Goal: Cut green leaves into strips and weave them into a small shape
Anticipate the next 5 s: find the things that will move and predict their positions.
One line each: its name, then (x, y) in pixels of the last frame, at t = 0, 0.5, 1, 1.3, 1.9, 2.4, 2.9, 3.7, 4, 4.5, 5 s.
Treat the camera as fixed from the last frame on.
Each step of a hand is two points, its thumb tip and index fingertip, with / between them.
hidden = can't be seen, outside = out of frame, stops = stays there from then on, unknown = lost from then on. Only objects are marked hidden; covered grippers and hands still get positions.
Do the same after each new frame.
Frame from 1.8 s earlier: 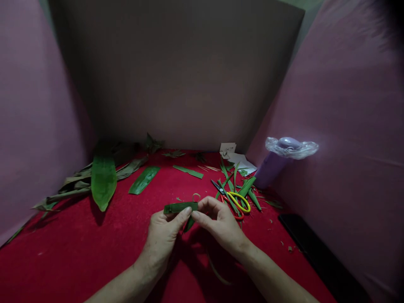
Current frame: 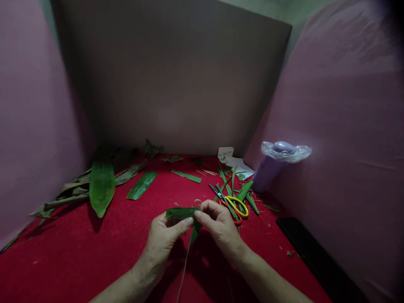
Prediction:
short green leaf strip: (181, 213) (178, 217) (181, 222) (186, 221) (186, 219) (187, 221) (184, 211) (178, 213) (182, 215) (180, 209) (183, 204)
woven leaf shape with long tails: (196, 226) (194, 229) (192, 236) (192, 232) (192, 233) (193, 233) (196, 228) (190, 228) (189, 222) stops
left hand: (193, 218)/(193, 213) (189, 218)/(187, 217) (190, 225)/(189, 228) (188, 221)/(187, 226) (191, 222)/(187, 226) (191, 224)/(188, 228) (190, 224)/(191, 212) (193, 223)/(196, 218) (191, 219)/(194, 212) (189, 216)/(189, 211) (189, 216)/(184, 205)
right hand: (196, 212)/(201, 218) (192, 219)/(198, 225) (192, 220)/(194, 227) (199, 210)/(194, 223) (192, 221)/(196, 225) (192, 220)/(197, 226) (198, 211)/(199, 216) (194, 217)/(197, 217) (198, 211)/(193, 218) (194, 219)/(195, 220) (196, 216)/(196, 218)

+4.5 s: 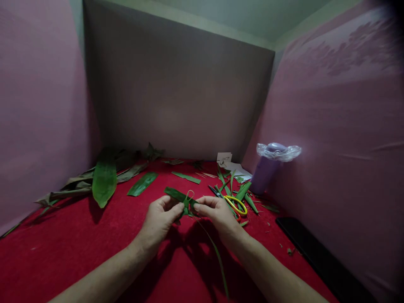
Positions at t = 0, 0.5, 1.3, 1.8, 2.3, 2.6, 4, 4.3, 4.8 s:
short green leaf strip: (180, 197) (182, 194) (184, 193) (193, 185) (177, 200) (178, 197) (177, 199) (177, 199) (169, 191)
woven leaf shape with long tails: (188, 207) (188, 207) (190, 209) (181, 220) (178, 221) stops
red and yellow scissors: (230, 203) (230, 203) (230, 203) (230, 203) (230, 203) (230, 203) (234, 188) (230, 191) (219, 213)
left hand: (187, 203)/(188, 201) (188, 203)/(183, 196) (190, 206)/(188, 199) (185, 207)/(183, 201) (186, 201)/(188, 203) (186, 200)/(186, 201) (180, 196)/(176, 204) (180, 196)/(176, 203) (170, 189)/(169, 194)
right hand: (193, 206)/(194, 209) (195, 204)/(195, 208) (195, 203)/(196, 207) (201, 197)/(200, 200) (189, 208)/(188, 213) (192, 204)/(193, 211) (234, 179)/(236, 186) (227, 185)/(224, 185) (211, 223)/(210, 211)

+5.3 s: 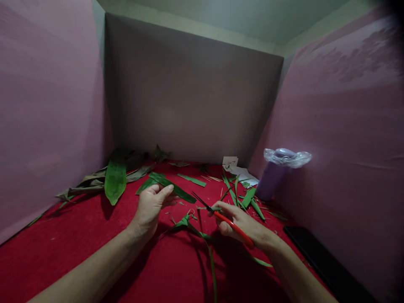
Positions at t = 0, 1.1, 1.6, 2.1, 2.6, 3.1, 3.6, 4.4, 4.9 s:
red and yellow scissors: (222, 218) (219, 222) (219, 223) (219, 222) (219, 224) (219, 225) (218, 225) (217, 227) (216, 228)
right hand: (218, 226)/(217, 223) (214, 233)/(215, 227) (211, 233)/(216, 226) (208, 232)/(215, 225) (209, 234)/(212, 227) (207, 236)/(212, 229) (207, 233)/(212, 227) (206, 237)/(210, 229) (204, 237)/(207, 229)

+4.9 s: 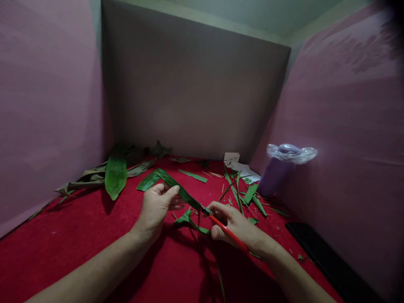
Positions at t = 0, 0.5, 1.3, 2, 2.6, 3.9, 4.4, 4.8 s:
short green leaf strip: (180, 189) (183, 194) (184, 194) (185, 194) (184, 193) (189, 199) stops
left hand: (182, 187)/(179, 189) (185, 190)/(182, 192) (186, 190)/(183, 193) (187, 191)/(183, 196) (185, 190)/(182, 195) (190, 194)/(188, 199) (191, 196)/(188, 202) (191, 197)/(188, 203)
right hand: (206, 232)/(209, 224) (204, 230)/(210, 225) (202, 232)/(209, 223) (203, 227)/(208, 222) (204, 232)/(209, 222) (202, 232)/(205, 223) (199, 227)/(206, 225) (205, 230)/(202, 224)

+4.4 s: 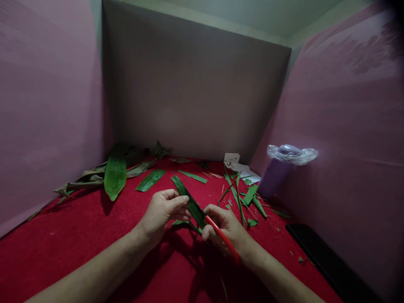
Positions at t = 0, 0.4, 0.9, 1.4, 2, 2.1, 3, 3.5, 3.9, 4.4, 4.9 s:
short green leaf strip: (190, 201) (190, 202) (192, 206) (192, 205) (195, 210) (195, 210) (196, 214) (197, 215) (196, 216) (193, 209) (176, 188)
red and yellow scissors: (213, 225) (214, 224) (213, 224) (214, 225) (215, 224) (215, 224) (215, 224) (216, 225) (218, 221) (231, 200) (239, 208)
left hand: (190, 197)/(187, 203) (190, 198)/(188, 204) (194, 202)/(191, 208) (194, 202)/(191, 209) (197, 207)/(194, 212) (197, 207)/(194, 213) (199, 211)/(195, 218) (199, 213)/(196, 219) (200, 216)/(196, 223) (193, 201)/(187, 206) (178, 186)/(173, 191)
right hand: (198, 228)/(205, 226) (204, 232)/(202, 225) (197, 228)/(202, 226) (203, 231)/(199, 225) (204, 230)/(200, 224) (204, 230)/(201, 225) (205, 229)/(199, 223) (198, 225)/(202, 226) (201, 218)/(207, 223) (237, 205)/(236, 201) (201, 212)/(204, 217)

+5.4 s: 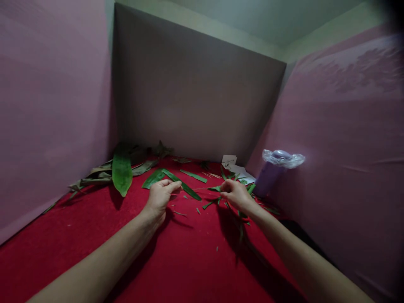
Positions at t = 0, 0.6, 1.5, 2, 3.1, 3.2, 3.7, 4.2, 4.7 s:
short green leaf strip: (182, 184) (189, 188) (195, 190) (205, 188) (197, 191) (196, 191) (195, 192) (198, 195) (194, 192)
woven leaf shape with long tails: (219, 190) (201, 201) (194, 202) (204, 200) stops
left hand: (184, 182)/(180, 188) (187, 185)/(183, 186) (199, 195)/(198, 195) (202, 201)/(198, 196) (203, 200)/(202, 198) (203, 201)/(202, 198) (202, 200)/(199, 198) (203, 201)/(202, 198) (204, 202)/(204, 200)
right hand: (220, 196)/(219, 194) (212, 204)/(209, 211) (198, 194)/(200, 202) (208, 194)/(210, 199) (205, 200)/(208, 205) (205, 200)/(208, 205) (205, 201)/(208, 206) (206, 198)/(204, 205) (206, 198)/(209, 206)

